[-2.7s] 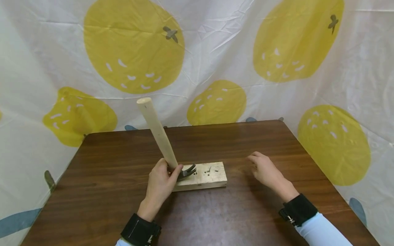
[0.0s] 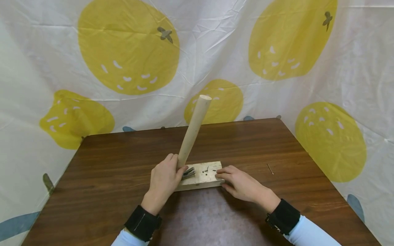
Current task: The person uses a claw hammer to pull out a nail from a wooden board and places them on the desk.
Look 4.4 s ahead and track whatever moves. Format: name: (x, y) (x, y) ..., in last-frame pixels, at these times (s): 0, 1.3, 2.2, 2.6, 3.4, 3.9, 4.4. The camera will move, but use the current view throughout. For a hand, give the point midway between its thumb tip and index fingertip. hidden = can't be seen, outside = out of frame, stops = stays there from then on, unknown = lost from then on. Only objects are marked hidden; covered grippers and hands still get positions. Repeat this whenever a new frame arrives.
claw hammer with wooden handle: (189, 141) (193, 139) (189, 139) (185, 138) (175, 139) (170, 139) (169, 139)
right hand: (214, 176) (214, 176) (214, 176) (214, 176) (214, 176) (213, 176) (207, 169)

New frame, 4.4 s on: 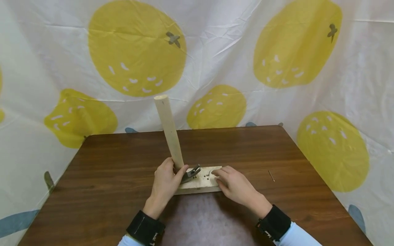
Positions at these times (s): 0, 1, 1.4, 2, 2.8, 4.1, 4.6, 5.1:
claw hammer with wooden handle: (173, 142) (161, 143) (159, 144) (158, 144) (160, 144) (171, 143) (174, 143) (185, 144)
right hand: (210, 173) (192, 169) (190, 169) (190, 166) (228, 156) (263, 169) (262, 169) (244, 169)

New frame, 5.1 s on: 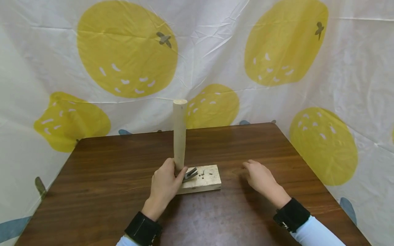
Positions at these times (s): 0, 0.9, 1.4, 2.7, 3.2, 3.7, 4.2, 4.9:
claw hammer with wooden handle: (179, 144) (196, 142) (198, 142) (191, 141) (187, 141) (185, 141) (177, 139) (171, 140)
thin metal nail: (203, 172) (203, 172) (203, 172) (208, 167) (207, 166) (207, 165) (206, 163) (204, 165)
left hand: (181, 164) (190, 163) (193, 162) (194, 160) (191, 160) (191, 159) (188, 159) (186, 159)
right hand: (238, 167) (215, 179) (215, 180) (215, 181) (214, 180) (214, 180) (213, 180) (200, 165)

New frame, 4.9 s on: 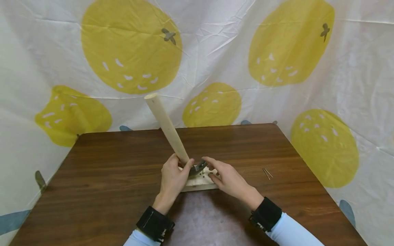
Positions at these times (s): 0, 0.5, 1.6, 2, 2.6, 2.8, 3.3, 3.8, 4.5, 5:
claw hammer with wooden handle: (174, 138) (170, 138) (177, 138) (179, 137) (182, 137) (181, 138) (190, 140) (190, 141) (194, 141) (194, 142)
thin metal nail: (205, 163) (205, 162) hidden hidden hidden hidden hidden hidden hidden (261, 175)
right hand: (202, 164) (196, 165) (235, 164) (247, 168) (251, 167) (251, 167) (250, 166) (236, 163) (223, 165) (202, 165)

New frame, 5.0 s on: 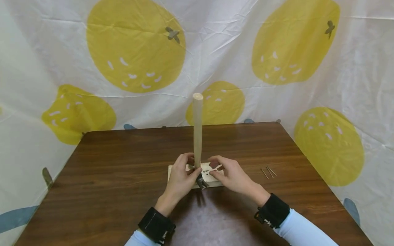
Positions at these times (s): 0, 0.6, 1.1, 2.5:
claw hammer with wooden handle: (198, 140) (198, 142) (203, 142) (237, 163)
left hand: (197, 160) (195, 163) (187, 162) (180, 169)
right hand: (205, 163) (191, 163) (193, 163) (234, 177)

